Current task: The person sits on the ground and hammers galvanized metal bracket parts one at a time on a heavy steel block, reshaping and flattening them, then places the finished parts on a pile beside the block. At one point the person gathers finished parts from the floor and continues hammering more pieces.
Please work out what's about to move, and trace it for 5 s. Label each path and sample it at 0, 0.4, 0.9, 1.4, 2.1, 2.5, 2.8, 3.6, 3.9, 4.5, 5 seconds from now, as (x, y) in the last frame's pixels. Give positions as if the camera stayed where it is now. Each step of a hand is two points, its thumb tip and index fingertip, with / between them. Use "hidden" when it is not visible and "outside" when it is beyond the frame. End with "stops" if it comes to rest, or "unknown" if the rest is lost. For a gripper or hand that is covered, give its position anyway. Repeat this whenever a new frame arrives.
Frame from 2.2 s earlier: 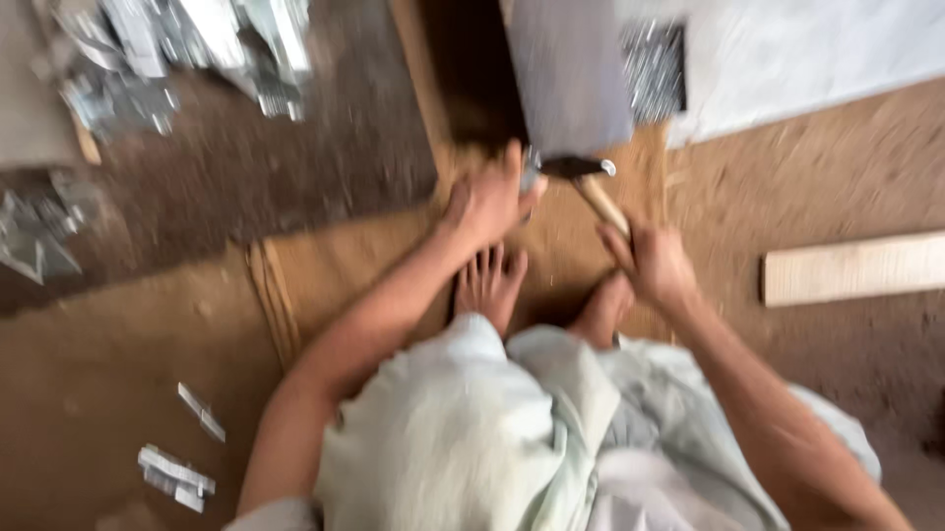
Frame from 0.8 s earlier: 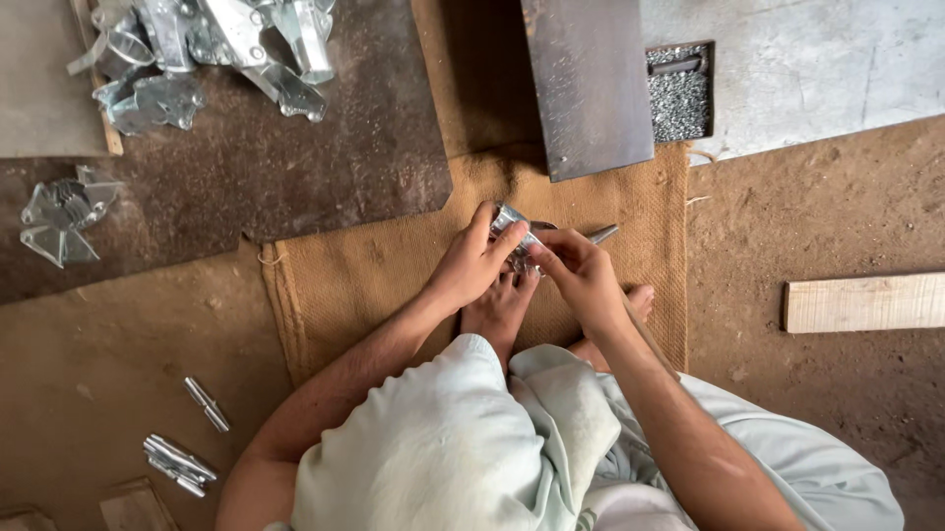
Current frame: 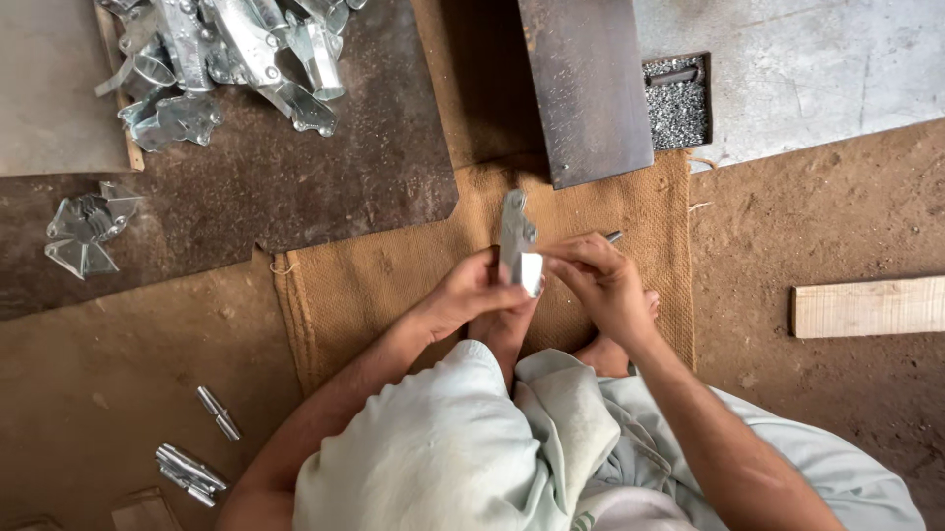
wooden-handled hammer: (610, 240) (610, 240) (616, 288) (636, 199) (624, 180) (652, 236) (632, 233) (632, 234) (638, 248) (724, 277) (623, 296)
galvanized metal bracket: (518, 245) (536, 279) (546, 143) (547, 121) (541, 118) (522, 156) (530, 166) (532, 169) (533, 173) (532, 179) (468, 174)
left hand: (522, 292)/(526, 257) (552, 295)/(547, 266) (567, 161)/(554, 139) (572, 132)/(557, 117) (561, 140)/(548, 124) (544, 172)/(537, 160) (546, 187)/(541, 174) (542, 188)/(535, 174) (540, 186)/(534, 176) (545, 189)/(535, 176) (484, 195)/(484, 193)
right hand: (552, 269)/(545, 247) (576, 287)/(567, 259) (629, 329)/(659, 327) (629, 275)/(649, 288) (646, 259)/(657, 266) (639, 300)/(655, 314) (628, 296)/(644, 310) (635, 275)/(649, 283) (632, 280)/(653, 286) (636, 260)/(647, 263) (610, 278)/(645, 235)

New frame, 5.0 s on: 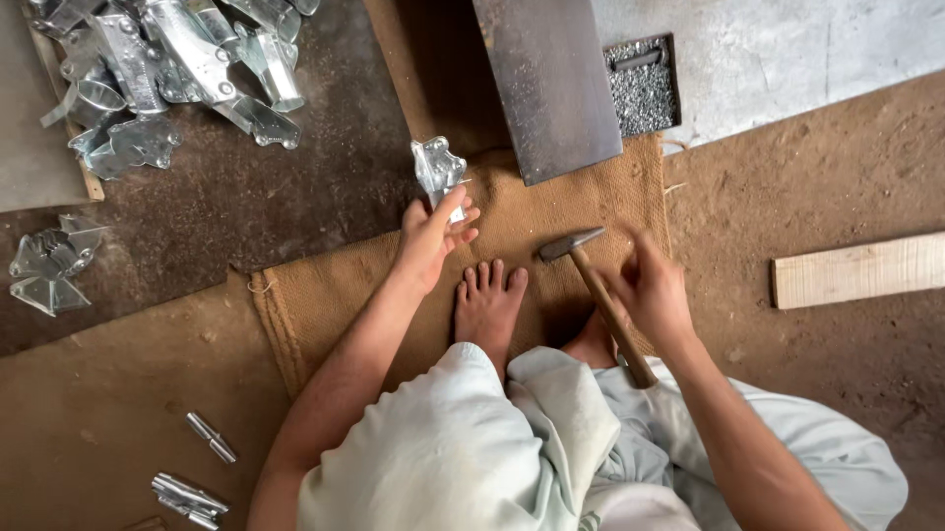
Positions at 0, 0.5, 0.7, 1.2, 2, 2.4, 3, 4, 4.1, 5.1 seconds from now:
wooden-handled hammer: (602, 298) (602, 298) (602, 298) (602, 298) (602, 298) (602, 298) (610, 227) (608, 224) (592, 212) (596, 287)
galvanized metal bracket: (440, 176) (502, 220) (544, 254) (549, 234) (507, 111) (531, 133) (537, 138) (542, 133) (540, 137) (519, 155)
left hand: (457, 195)/(458, 192) (482, 245)/(504, 242) (535, 290)/(538, 274) (539, 271)/(539, 240) (498, 148)/(490, 94) (518, 157)/(517, 106) (526, 169)/(531, 118) (530, 157)/(538, 105) (532, 157)/(538, 106) (514, 187)/(507, 135)
right hand: (591, 268)/(621, 223) (543, 256)/(545, 219) (563, 278)/(538, 240) (621, 251)/(591, 231) (554, 169)/(558, 160) (591, 248)/(604, 243) (631, 283)/(630, 328) (609, 255)/(616, 286) (606, 255)/(614, 292) (623, 303)/(622, 314)

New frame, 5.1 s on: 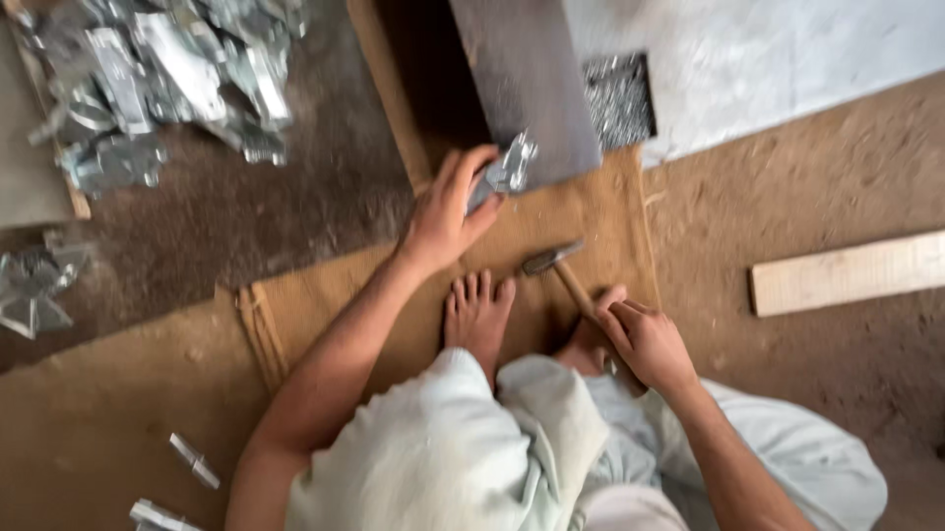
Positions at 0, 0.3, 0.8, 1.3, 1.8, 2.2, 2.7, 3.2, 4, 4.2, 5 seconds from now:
wooden-handled hammer: (580, 295) (584, 281) (584, 281) (584, 281) (584, 281) (584, 281) (605, 262) (592, 188) (711, 260) (620, 225) (584, 285)
galvanized metal bracket: (503, 170) (490, 159) (496, 141) (507, 165) (489, 155) (503, 152) (513, 160) (513, 167) (532, 165) (538, 154) (440, 163)
left hand: (499, 200)/(491, 150) (483, 194)/(474, 144) (484, 176)/(476, 126) (494, 191)/(495, 142) (476, 184)/(472, 136) (488, 181)/(488, 133) (506, 185)/(504, 135) (507, 191)/(508, 140) (528, 188)/(531, 137) (528, 183)/(535, 131) (417, 122)/(433, 132)
right hand: (608, 312)/(608, 322) (581, 214)/(574, 203) (554, 172)/(545, 147) (573, 269)/(582, 260) (540, 154)/(551, 151) (574, 179)/(575, 172) (595, 283)/(589, 289) (597, 231)/(611, 242) (606, 235)/(609, 245) (600, 241)/(608, 257) (551, 197)/(560, 191)

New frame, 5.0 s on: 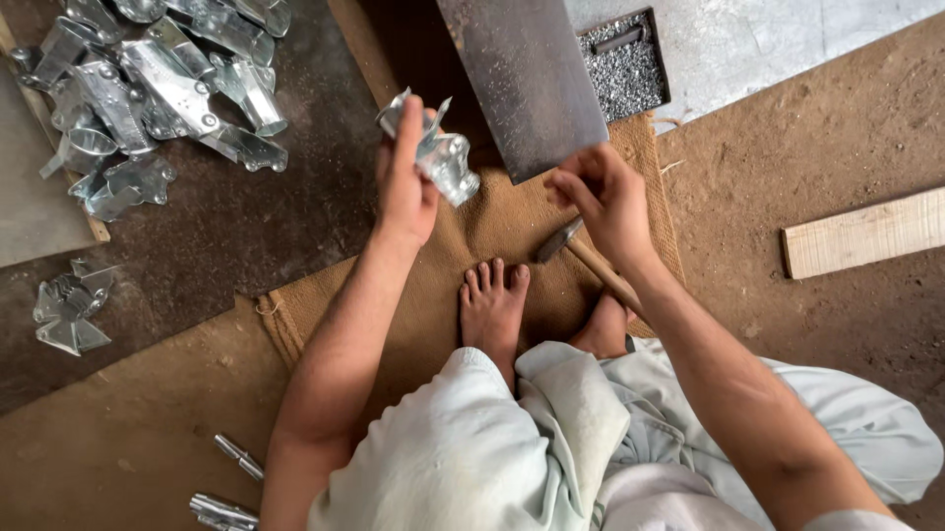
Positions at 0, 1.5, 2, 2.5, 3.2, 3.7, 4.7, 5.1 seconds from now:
wooden-handled hammer: (598, 267) (581, 190) (616, 189) (607, 196) (607, 273) (600, 274) (600, 274) (598, 262)
galvanized metal bracket: (437, 153) (498, 111) (498, 119) (494, 113) (484, 153) (466, 144) (463, 129) (492, 121)
left hand: (408, 114)/(427, 121) (503, 83)/(491, 87) (503, 90)/(492, 94) (506, 92)/(493, 89) (491, 128)/(477, 138) (466, 115)/(464, 111) (450, 89)/(467, 90) (490, 91)/(491, 84)
right hand: (556, 177)/(565, 170) (599, 230)/(615, 234) (613, 231)/(630, 236) (595, 225)/(608, 242) (578, 261)/(578, 267) (542, 180)/(552, 170) (497, 151)/(519, 132) (600, 294)/(609, 270)

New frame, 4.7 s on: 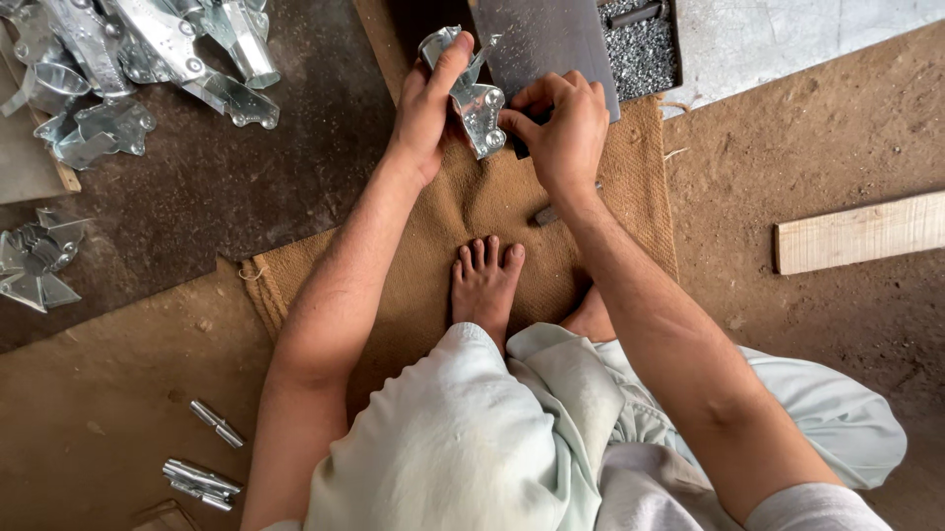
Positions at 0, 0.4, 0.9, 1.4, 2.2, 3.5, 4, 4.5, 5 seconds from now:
wooden-handled hammer: (549, 215) (596, 245) (595, 187) (573, 162) (623, 176) outside hidden hidden hidden
galvanized metal bracket: (470, 96) (499, 90) (504, 101) (505, 95) (503, 83) hidden hidden hidden hidden
bunch of galvanized metal brackets: (186, 50) (186, 50) (186, 50) (186, 50) (186, 50) (168, 33) (208, 143) (242, 179) (242, 179)
galvanized metal bracket: hidden hidden hidden hidden hidden outside (275, 75) (323, 122) (422, 139)
left hand: (460, 49)/(476, 54) (502, 56)/(501, 51) (523, 70)/(509, 70) (524, 67)/(506, 64) (516, 22)/(496, 45) outside (305, 127)/(293, 106) (377, 164)/(346, 143) (447, 178)/(420, 125)
right hand: (502, 122)/(527, 104) (593, 278)/(605, 254) (606, 235)/(615, 255) (595, 219)/(607, 233) (618, 213)/(627, 223) (904, 39)/outside unknown

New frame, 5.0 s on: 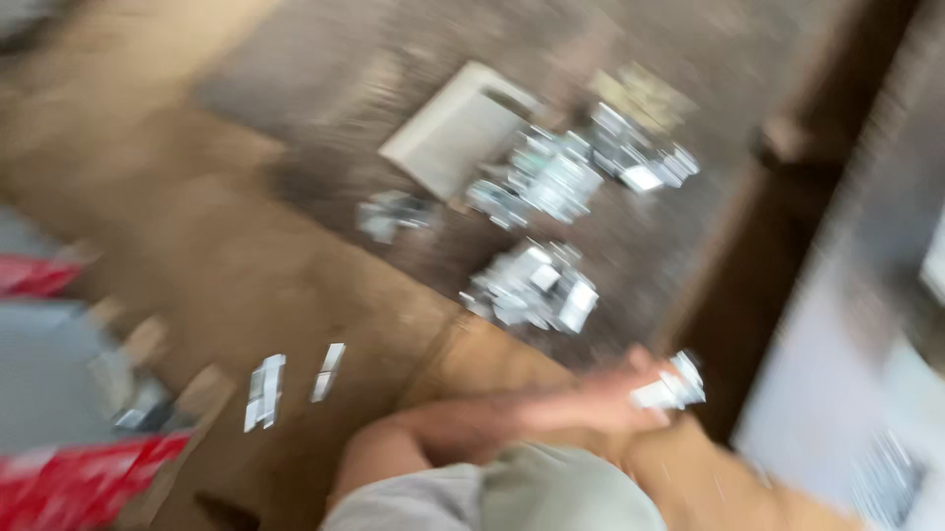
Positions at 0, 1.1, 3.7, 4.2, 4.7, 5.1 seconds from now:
galvanized metal bracket: (672, 386) (602, 447) hidden (667, 490) (711, 474) (724, 465)
left hand: (663, 424)/(678, 378) (630, 442)/(632, 420) unknown
right hand: (744, 482)/(752, 478) (916, 528)/(921, 516) unknown

